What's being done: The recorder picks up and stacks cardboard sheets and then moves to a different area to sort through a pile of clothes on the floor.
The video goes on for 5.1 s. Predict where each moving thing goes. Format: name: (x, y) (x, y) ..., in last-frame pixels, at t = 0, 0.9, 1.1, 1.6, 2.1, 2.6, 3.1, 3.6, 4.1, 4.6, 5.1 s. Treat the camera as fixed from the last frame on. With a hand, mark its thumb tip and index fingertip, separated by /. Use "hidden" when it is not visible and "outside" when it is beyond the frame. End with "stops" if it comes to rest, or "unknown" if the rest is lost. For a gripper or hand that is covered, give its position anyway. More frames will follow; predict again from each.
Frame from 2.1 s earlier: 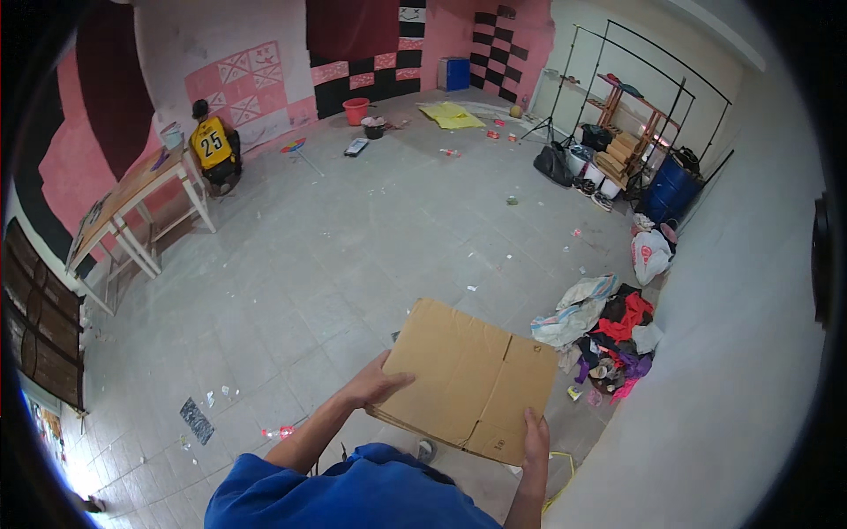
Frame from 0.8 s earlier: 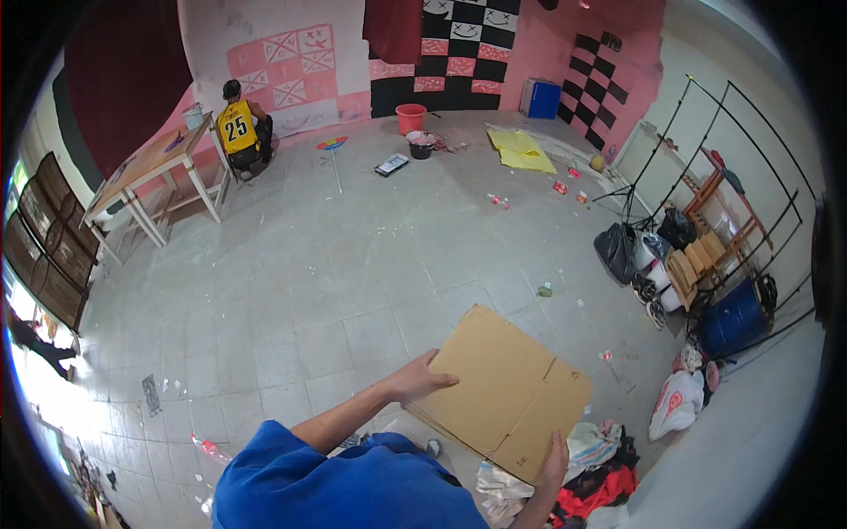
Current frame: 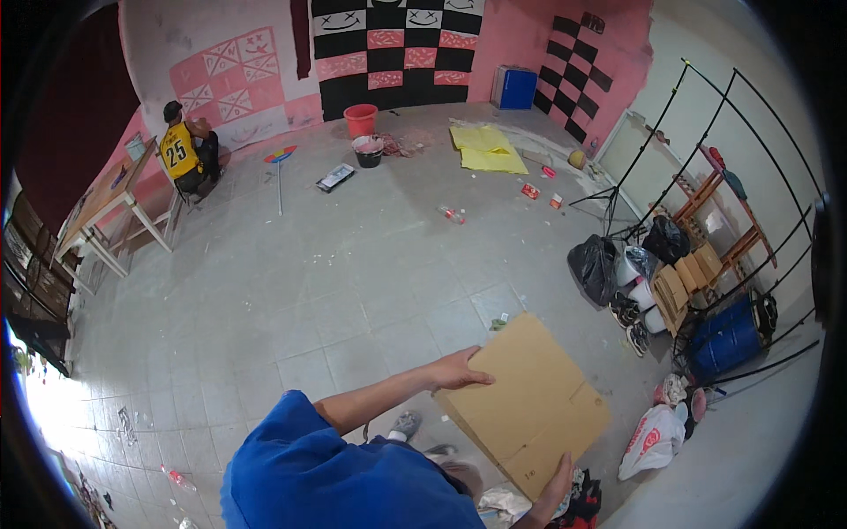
bundle of flattened cardboard sheets: (524, 402) (646, 313) (662, 305) (683, 300) (696, 281) (704, 273) (697, 271) (692, 273) hidden hidden hidden
left hand: (495, 379)/(490, 360) (607, 303)/(603, 298) (623, 290)/(617, 287) (652, 287)/(647, 286) (669, 272)/(662, 269) (683, 263)/(679, 262) (679, 266)/(672, 263) (662, 294)/(650, 295) (639, 347)/(624, 353) (602, 410)/(586, 419) (545, 497)/(531, 508)
right hand: (570, 453)/(564, 447) (646, 370)/(640, 369) (659, 363)/(653, 363) (676, 353)/(670, 354) (693, 324)/(688, 327) (701, 309)/(696, 312) (691, 306)/(689, 311) (657, 290)/(653, 291) (620, 313)/(612, 314) (573, 369)/(562, 369) (506, 455)/(486, 457)

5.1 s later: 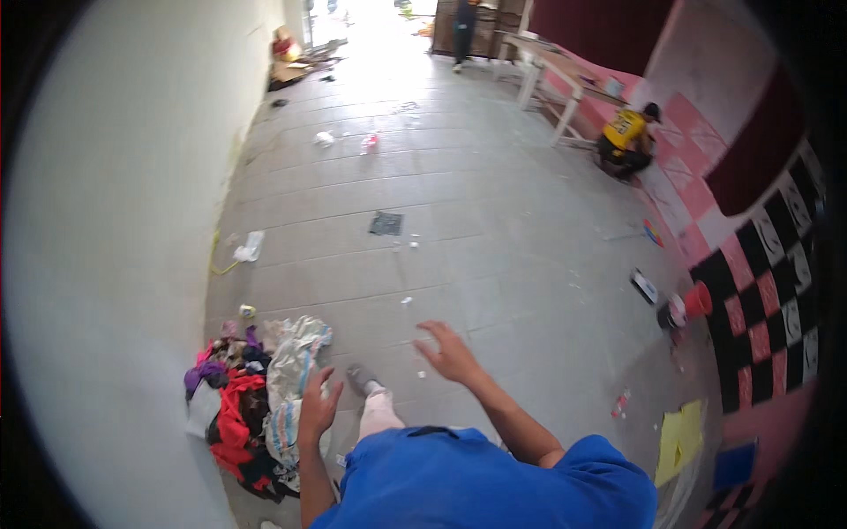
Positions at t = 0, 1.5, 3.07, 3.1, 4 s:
left hand: (339, 383)/(331, 369) (255, 149)/(252, 154) (273, 71)/(273, 70) (275, 70)/(274, 69) (273, 62)/(271, 66)
right hand: (418, 345)/(421, 328) (323, 114)/(327, 112) (299, 65)/(305, 64) (301, 65)/(306, 63) (306, 52)/(310, 52)

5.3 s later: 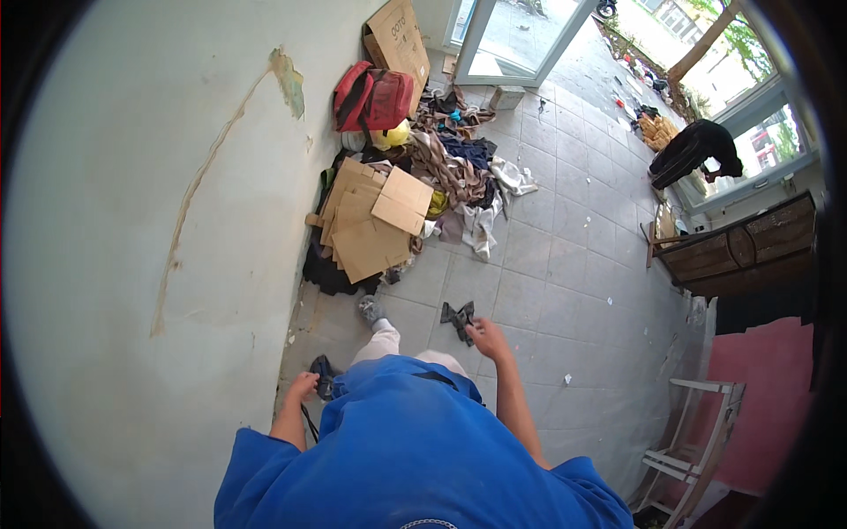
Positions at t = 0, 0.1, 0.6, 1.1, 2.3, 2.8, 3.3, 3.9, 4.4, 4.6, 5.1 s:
uneven bundle of flattened cardboard sheets: (377, 234) (377, 234) (377, 234) (389, 221) (385, 241) (377, 247) (370, 242) (380, 235) (372, 194) (368, 203) (379, 179)
left hand: (319, 371)/(316, 374) (317, 343)/(315, 345) (362, 244)/(356, 247) (392, 219)/(373, 233) (356, 226)/(342, 229) (355, 228)/(341, 232) (348, 224)/(331, 219) (365, 220)/(353, 212) (321, 184)/(312, 179) (335, 195)/(328, 191) (337, 183)/(325, 182)
right hand: (466, 327)/(473, 321) (473, 326)/(479, 322) (461, 261)/(464, 264) (426, 236)/(429, 238) (412, 242)/(417, 238) (401, 244)/(412, 237) (395, 242)/(407, 237) (398, 236)/(418, 226) (407, 181)/(410, 174) (400, 194)/(403, 185) (427, 175)/(437, 165)

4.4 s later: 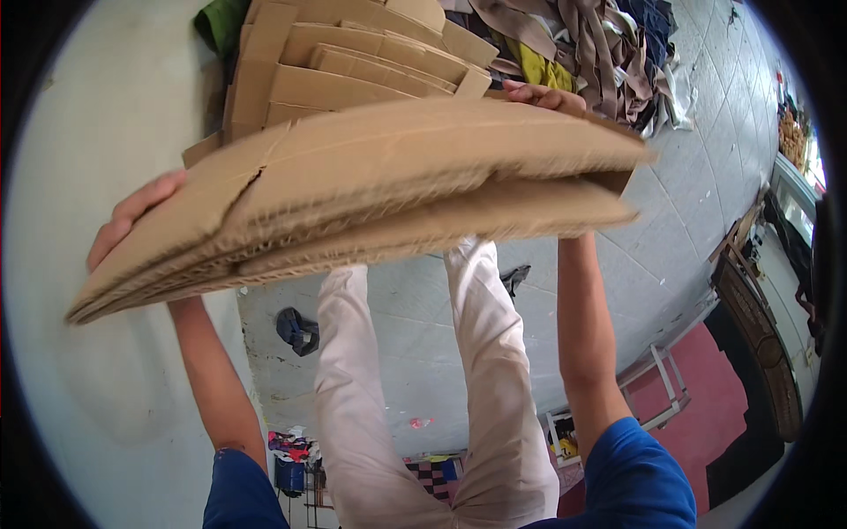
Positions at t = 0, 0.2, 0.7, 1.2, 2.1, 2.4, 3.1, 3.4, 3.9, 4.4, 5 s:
uneven bundle of flattened cardboard sheets: (371, 192) (357, 148) hidden hidden outside outside outside outside outside (317, 517) (339, 522)
left hand: (163, 236)/(138, 189) (245, 153)/(224, 136) outside/(187, 458) unknown
right hand: (516, 142)/(533, 106) (469, 132)/(486, 102) (598, 492)/(671, 373) unknown

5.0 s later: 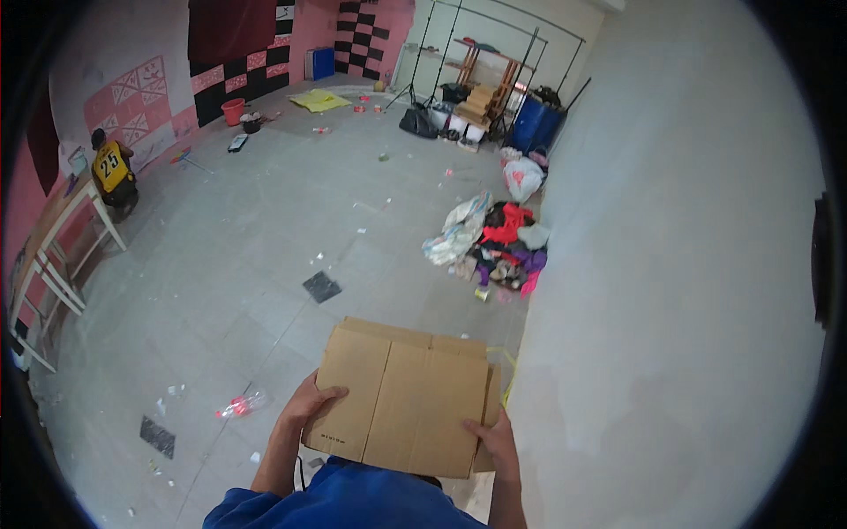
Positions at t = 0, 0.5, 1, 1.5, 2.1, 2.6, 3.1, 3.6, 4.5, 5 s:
uneven bundle of flattened cardboard sheets: (404, 398) (444, 315) (409, 251) (421, 193) (436, 162) (436, 141) (461, 125) (457, 115) (469, 117) (461, 124)
left hand: (349, 393)/(346, 371) (416, 258)/(415, 253) (388, 205)/(381, 207) (404, 141)/(399, 144) (423, 119)/(419, 124) (423, 103)/(419, 107) (450, 90)/(448, 93) (448, 84)/(446, 87) (462, 91)/(461, 94) (463, 99)/(460, 102)
right hand: (465, 424)/(482, 404) (496, 316)/(506, 311) (466, 215)/(469, 212) (463, 168)/(466, 169) (473, 135)/(476, 135) (466, 114)/(469, 117) (482, 107)/(488, 110) (480, 95)/(484, 97) (488, 102)/(489, 105) (478, 111)/(482, 113)

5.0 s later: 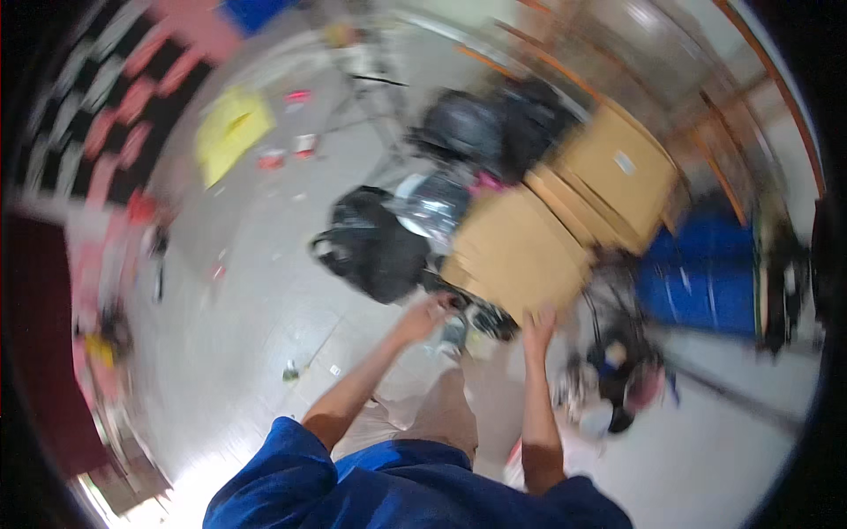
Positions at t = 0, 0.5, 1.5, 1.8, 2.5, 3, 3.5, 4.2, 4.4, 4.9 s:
left hand: (449, 313)/(447, 298) (315, 449)/(314, 438) outside outside outside outside outside outside outside outside
right hand: (524, 311)/(543, 304) (334, 398)/(328, 386) (255, 491)/(251, 486) (261, 520)/(260, 516) (256, 486)/(254, 481) outside (247, 515)/(247, 511) outside outside outside

